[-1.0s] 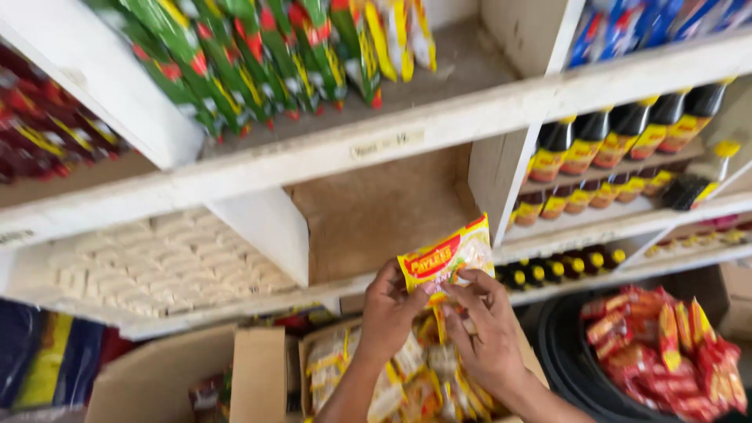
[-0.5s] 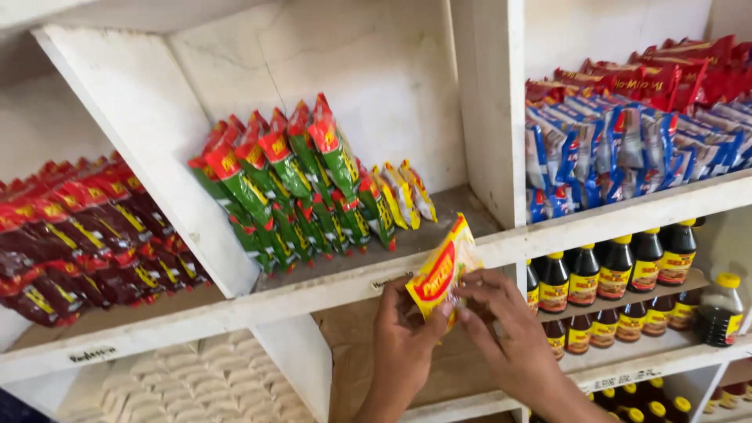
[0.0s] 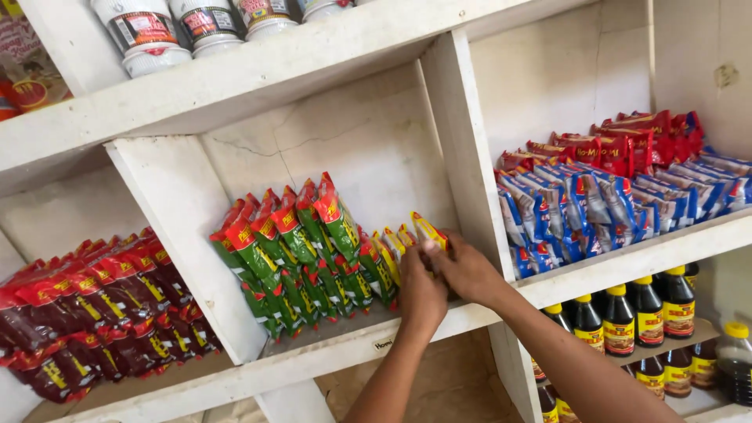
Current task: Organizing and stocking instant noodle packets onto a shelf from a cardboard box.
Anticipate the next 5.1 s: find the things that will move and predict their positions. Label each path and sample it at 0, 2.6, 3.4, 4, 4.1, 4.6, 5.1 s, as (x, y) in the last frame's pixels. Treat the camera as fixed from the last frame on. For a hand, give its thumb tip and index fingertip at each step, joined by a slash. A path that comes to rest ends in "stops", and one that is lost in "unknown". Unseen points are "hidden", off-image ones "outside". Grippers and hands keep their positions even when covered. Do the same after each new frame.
yellow Payless noodle packet: (429, 234) (414, 260) stops
left hand: (441, 261)/(427, 250) outside outside outside outside outside outside
right hand: (429, 244)/(436, 233) outside outside outside outside outside outside

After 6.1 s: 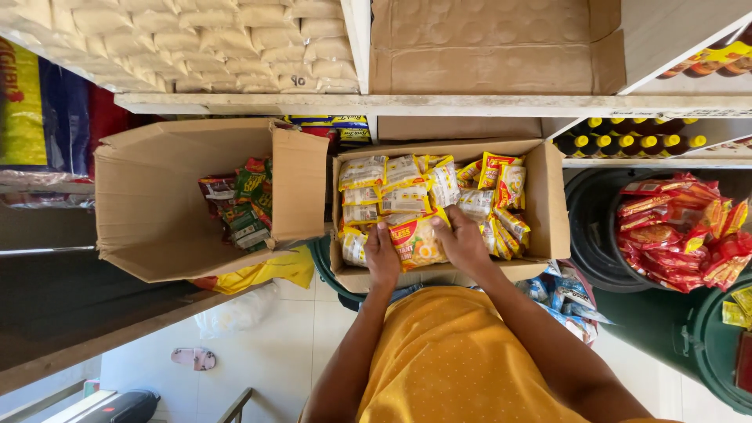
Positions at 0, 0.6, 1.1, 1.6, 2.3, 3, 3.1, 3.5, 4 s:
yellow Payless noodle packet: (417, 240) (426, 237) (452, 179) (557, 97) outside outside outside outside outside
left hand: (381, 224)/(392, 225) (386, 220)/(401, 220) (450, 195)/(447, 185) (572, 123)/(570, 102) outside outside outside outside outside
right hand: (434, 218)/(448, 229) (462, 199)/(442, 204) (486, 213)/(488, 205) (592, 161)/(619, 132) outside outside outside outside outside

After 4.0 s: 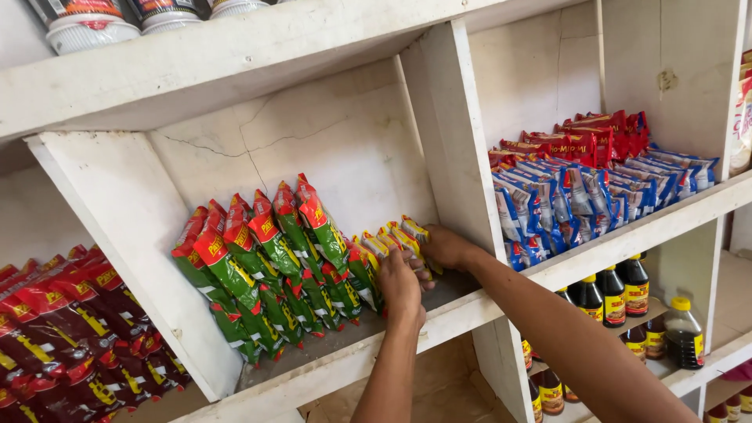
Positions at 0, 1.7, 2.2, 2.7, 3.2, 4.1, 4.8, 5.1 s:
yellow Payless noodle packet: (417, 235) (409, 271) stops
left hand: (392, 248)/(411, 253) outside outside outside outside outside outside outside
right hand: (422, 251)/(415, 245) outside outside outside outside outside outside outside

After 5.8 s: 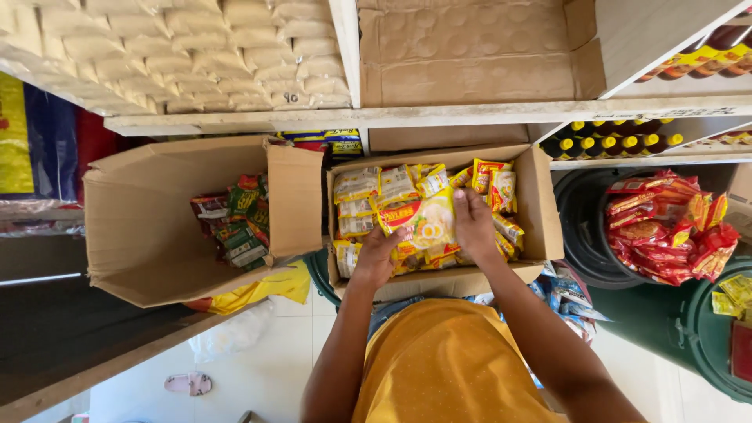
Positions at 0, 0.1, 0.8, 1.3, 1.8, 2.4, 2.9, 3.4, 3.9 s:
yellow Payless noodle packet: (418, 221) (416, 213) (555, 143) outside outside outside outside outside outside
left hand: (403, 231)/(405, 217) (402, 225)/(401, 211) (507, 158)/(507, 137) outside outside outside outside outside outside
right hand: (458, 194)/(452, 203) (461, 202)/(460, 202) (540, 193)/(565, 163) outside outside outside outside outside outside

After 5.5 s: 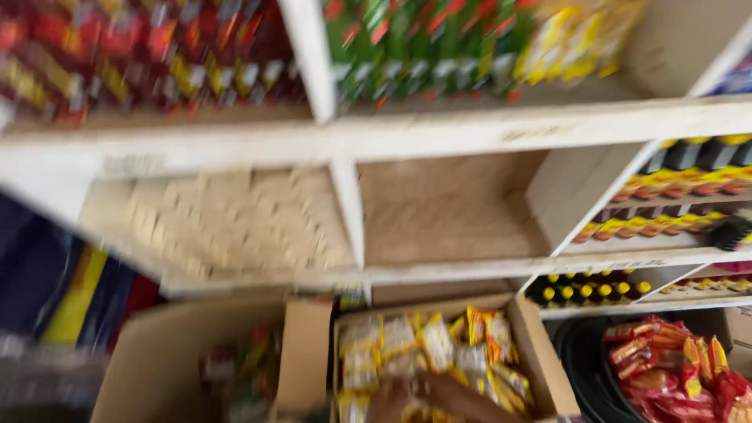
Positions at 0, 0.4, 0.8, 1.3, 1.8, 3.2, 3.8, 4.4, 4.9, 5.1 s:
yellow Payless noodle packet: hidden (364, 344) (364, 344) (367, 343) (398, 385) (409, 374) (410, 371) (438, 317) (510, 238) (538, 200)
left hand: (403, 370)/(404, 367) (390, 395)/(390, 390) (361, 358)/(355, 341) (374, 339)/(368, 323) (382, 386)/(384, 375) (376, 362)/(389, 361) (395, 370)/(403, 367) (429, 329)/(429, 320) (496, 257)/(493, 245) (527, 222)/(525, 210)
right hand: (409, 392)/(413, 385) (400, 393)/(396, 384) (388, 369)/(386, 359) (398, 372)/(398, 362) (403, 362)/(415, 365) (426, 344)/(434, 358) (432, 335)/(434, 353) (493, 296)/(492, 301) (518, 277)/(520, 259) (548, 235)/(553, 217)

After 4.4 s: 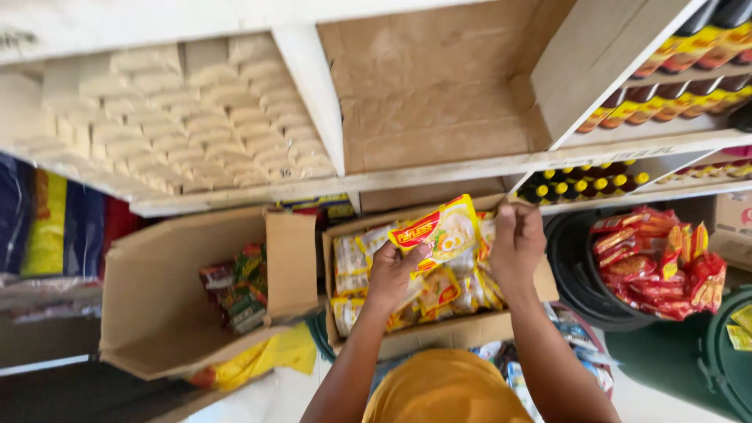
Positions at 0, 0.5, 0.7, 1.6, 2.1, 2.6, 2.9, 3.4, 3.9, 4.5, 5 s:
yellow Payless noodle packet: (437, 234) (542, 142) (595, 86) outside outside outside outside outside outside outside outside
left hand: (427, 248)/(427, 237) (515, 167)/(512, 153) (568, 118)/(564, 103) outside outside outside outside outside outside outside outside
right hand: (501, 213)/(499, 218) (540, 192)/(548, 170) (593, 136)/(605, 111) outside outside outside outside outside outside outside outside

